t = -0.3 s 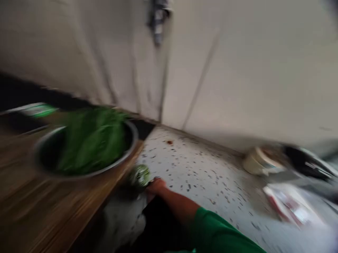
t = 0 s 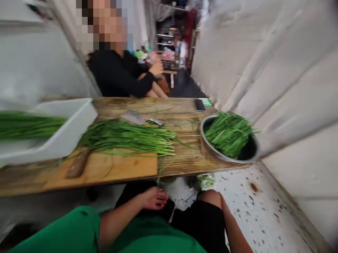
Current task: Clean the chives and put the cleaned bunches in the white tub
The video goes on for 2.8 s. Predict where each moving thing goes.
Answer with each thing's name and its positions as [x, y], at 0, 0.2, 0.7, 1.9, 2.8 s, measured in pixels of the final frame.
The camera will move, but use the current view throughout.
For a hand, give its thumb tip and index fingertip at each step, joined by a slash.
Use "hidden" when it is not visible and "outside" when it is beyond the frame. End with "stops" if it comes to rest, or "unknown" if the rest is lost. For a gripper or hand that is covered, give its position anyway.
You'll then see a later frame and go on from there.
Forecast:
thin bamboo skewer: hidden hidden hidden [201, 206] [180, 189]
left hand: [168, 191]/[168, 202] [186, 242]/[175, 249] [135, 225]/[143, 224] [203, 198]/[204, 203] [149, 142]/[152, 128]

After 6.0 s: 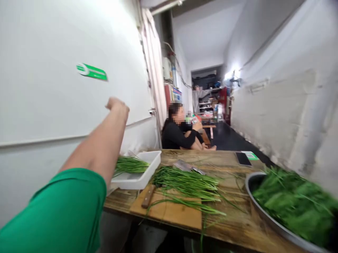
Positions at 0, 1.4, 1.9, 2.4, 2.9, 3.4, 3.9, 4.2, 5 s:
small bunch of chives: [185, 204] hidden hidden [178, 190] [177, 195] [175, 200] stops

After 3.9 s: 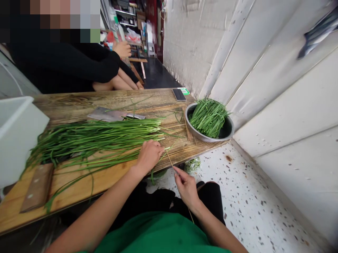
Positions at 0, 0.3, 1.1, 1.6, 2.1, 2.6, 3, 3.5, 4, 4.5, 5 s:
thin bamboo skewer: [180, 184] [180, 184] [179, 183] [175, 177] [174, 171] [175, 173] [175, 176] stops
left hand: [164, 150]/[164, 154] [166, 150]/[164, 153] [166, 149]/[165, 155] [166, 151]/[166, 155] [160, 143]/[160, 141] [165, 144]/[166, 146] stops
right hand: [176, 176]/[173, 168] [176, 175]/[173, 167] [175, 173]/[171, 165] [172, 166]/[168, 160] [172, 165]/[169, 157] [173, 167]/[170, 159] stops

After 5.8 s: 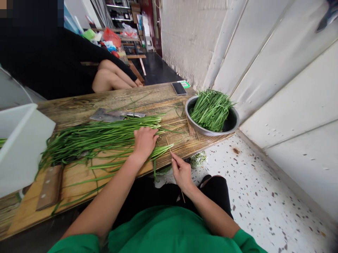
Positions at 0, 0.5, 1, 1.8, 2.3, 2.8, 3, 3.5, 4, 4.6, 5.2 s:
left hand: [159, 136]/[159, 132] [163, 138]/[164, 138] [163, 138]/[164, 140] [163, 138]/[164, 140] [163, 138]/[164, 140] [163, 139]/[164, 140] [163, 139]/[164, 141] [163, 139]/[165, 141] [165, 143]/[167, 144] [162, 138]/[163, 138] [163, 137]/[164, 140]

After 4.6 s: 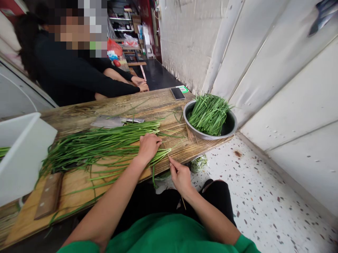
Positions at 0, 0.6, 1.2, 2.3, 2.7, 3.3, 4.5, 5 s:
small bunch of chives: [119, 174] [118, 175] [118, 175] [118, 174] [118, 174] [126, 168] [121, 173] [123, 176]
left hand: [162, 143]/[162, 143] [162, 142]/[164, 145] [162, 142]/[163, 145] [163, 143]/[163, 146] [164, 148]/[166, 151] [147, 137]/[147, 137] [162, 144]/[164, 140] [169, 148]/[171, 148]

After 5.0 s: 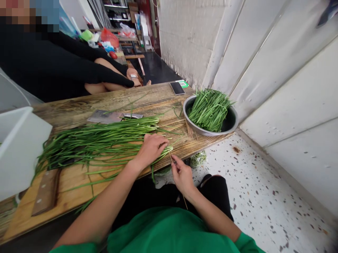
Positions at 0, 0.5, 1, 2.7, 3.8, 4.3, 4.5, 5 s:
thin bamboo skewer: [176, 175] [175, 174] [176, 174] [178, 181] stops
small bunch of chives: [120, 173] [122, 171] [121, 172] [128, 170] stops
right hand: [173, 164]/[171, 156] [173, 167]/[172, 150] [172, 166]/[171, 149] [174, 166]/[172, 155] stops

